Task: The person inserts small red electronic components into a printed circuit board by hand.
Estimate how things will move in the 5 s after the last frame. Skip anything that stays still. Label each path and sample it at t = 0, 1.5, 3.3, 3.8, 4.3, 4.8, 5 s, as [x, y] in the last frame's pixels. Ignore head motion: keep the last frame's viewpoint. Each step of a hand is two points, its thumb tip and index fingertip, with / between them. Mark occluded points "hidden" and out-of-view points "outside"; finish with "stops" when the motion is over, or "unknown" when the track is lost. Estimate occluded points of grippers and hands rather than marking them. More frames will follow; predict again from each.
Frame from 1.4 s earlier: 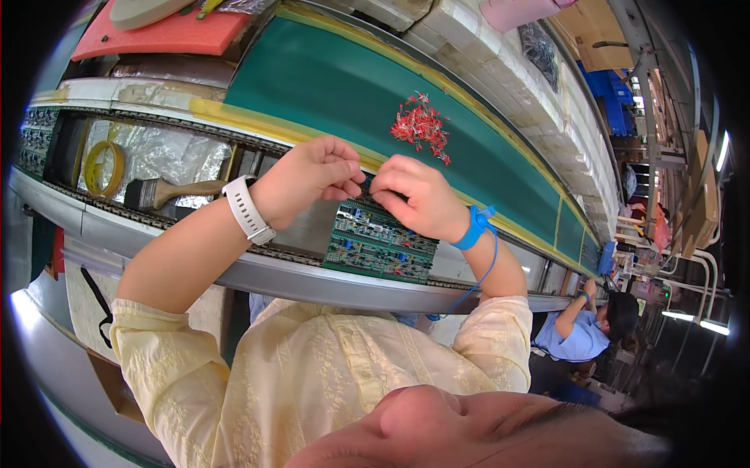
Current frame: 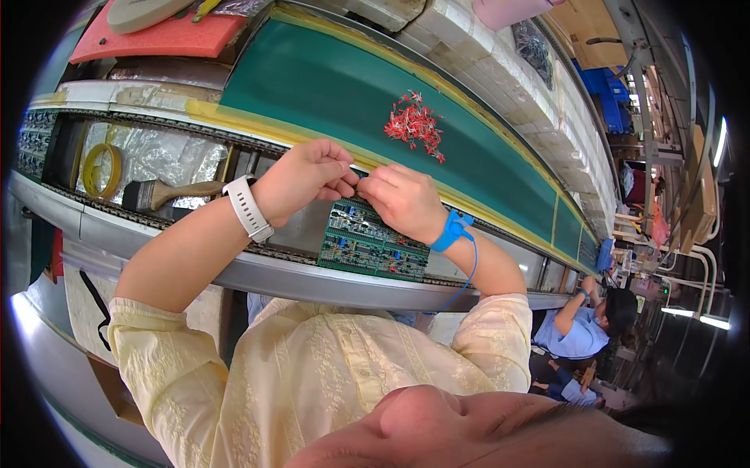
left hand: [345, 163]/[349, 164] [338, 128]/[371, 158] [333, 185]/[332, 192] [333, 184]/[331, 196] [341, 172]/[339, 182] [358, 157]/[371, 172] [358, 158]/[373, 172]
right hand: [367, 194]/[367, 192] [345, 193]/[343, 186] [358, 225]/[356, 220] [360, 225]/[354, 221] [368, 229]/[353, 221] [372, 174]/[379, 164] [373, 173]/[378, 169]

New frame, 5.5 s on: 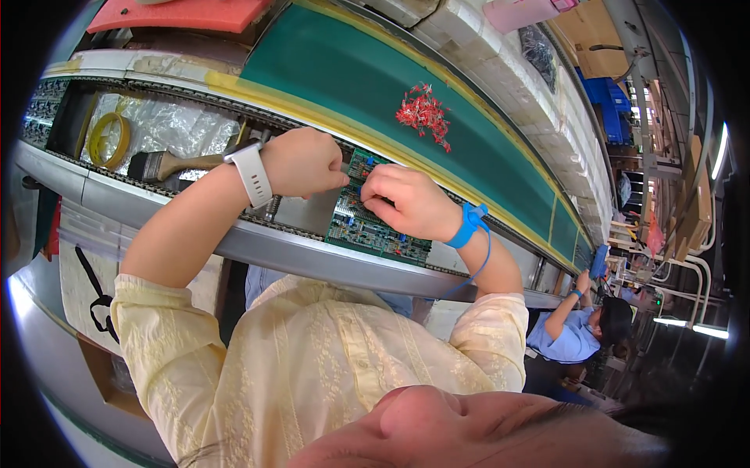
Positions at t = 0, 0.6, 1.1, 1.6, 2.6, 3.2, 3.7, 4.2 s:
small red component: hidden hidden hidden hidden [422, 127] [383, 187] [355, 231] hidden
left hand: [348, 179]/[323, 185] [347, 206]/[323, 199] [344, 204]/[324, 198] unknown

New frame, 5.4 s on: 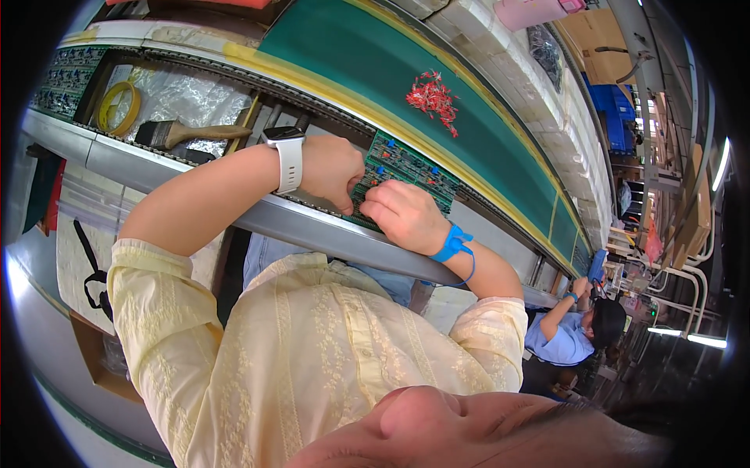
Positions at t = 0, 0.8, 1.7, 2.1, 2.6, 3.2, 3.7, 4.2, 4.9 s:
green circuit board panel: [403, 191] [403, 191] [403, 191] [403, 191] [403, 191] [403, 191] [403, 191] [419, 185] [511, 246]
small red component: hidden [430, 112] [385, 198] [364, 210] hidden hidden hidden hidden hidden
left hand: [344, 213]/[336, 190] [353, 196]/[335, 178] [366, 196]/[351, 184] [342, 216]/[331, 194] [343, 217]/[332, 193] [345, 215]/[335, 193] [347, 213]/[333, 189] [253, 77]/[245, 70] unknown
right hand: [376, 217]/[367, 209] [431, 118]/[434, 120] [392, 199]/[394, 189] [373, 216]/[372, 211] [371, 216]/[371, 211] [376, 216]/[371, 211] [381, 218]/[368, 212] [340, 212]/[337, 184] [470, 238]/[473, 233]

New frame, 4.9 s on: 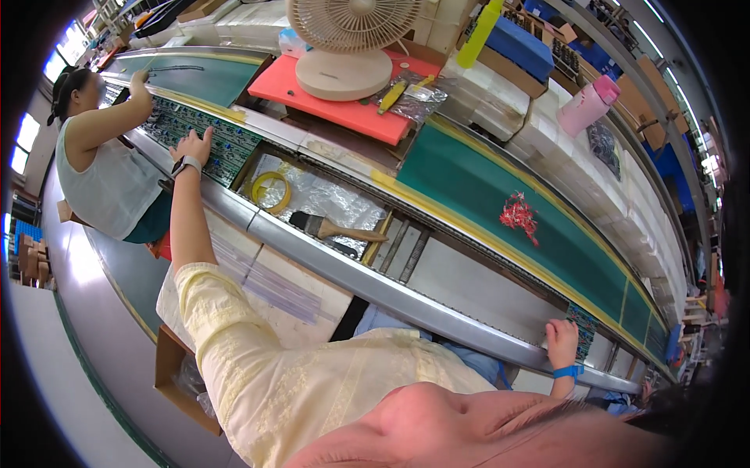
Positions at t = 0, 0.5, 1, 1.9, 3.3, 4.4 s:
green circuit board panel: [580, 330] [618, 351] [618, 351] [618, 351] [618, 351] hidden
green circuit board panel: [225, 152] [246, 161] [322, 200] [470, 279] stops
green circuit board panel: [182, 126] [209, 137] [266, 169] [392, 235] stops
bunch of small red components: hidden hidden hidden hidden [504, 208] [486, 246]
left hand: [211, 127]/[192, 133] [236, 145]/[220, 139] [291, 184]/[280, 170] [495, 203]/[502, 213] [500, 190]/[507, 193] [483, 237]/[488, 239]
right hand: [548, 327]/[551, 324] [601, 310]/[601, 310] [500, 213]/[500, 200] [516, 213]/[516, 206] [515, 228]/[512, 220] [497, 268]/[497, 266]

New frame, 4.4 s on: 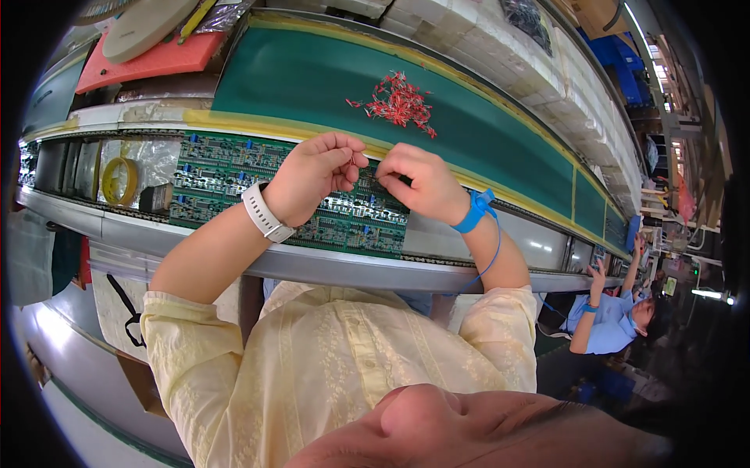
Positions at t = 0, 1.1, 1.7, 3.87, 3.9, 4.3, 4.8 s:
left hand: [350, 146]/[360, 146] [358, 148]/[364, 149] [359, 150]/[367, 149] [360, 157]/[364, 154] stops

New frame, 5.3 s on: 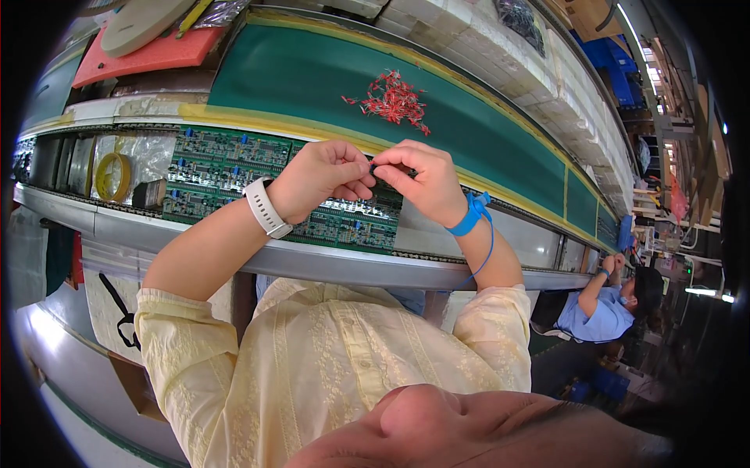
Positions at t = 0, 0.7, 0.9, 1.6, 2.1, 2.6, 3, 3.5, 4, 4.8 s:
bunch of small red components: hidden hidden hidden hidden hidden hidden hidden hidden [348, 166] [360, 183]
left hand: [364, 163]/[365, 168] [353, 150]/[360, 146] stops
right hand: [381, 173]/[379, 163] [371, 210]/[370, 206] unknown

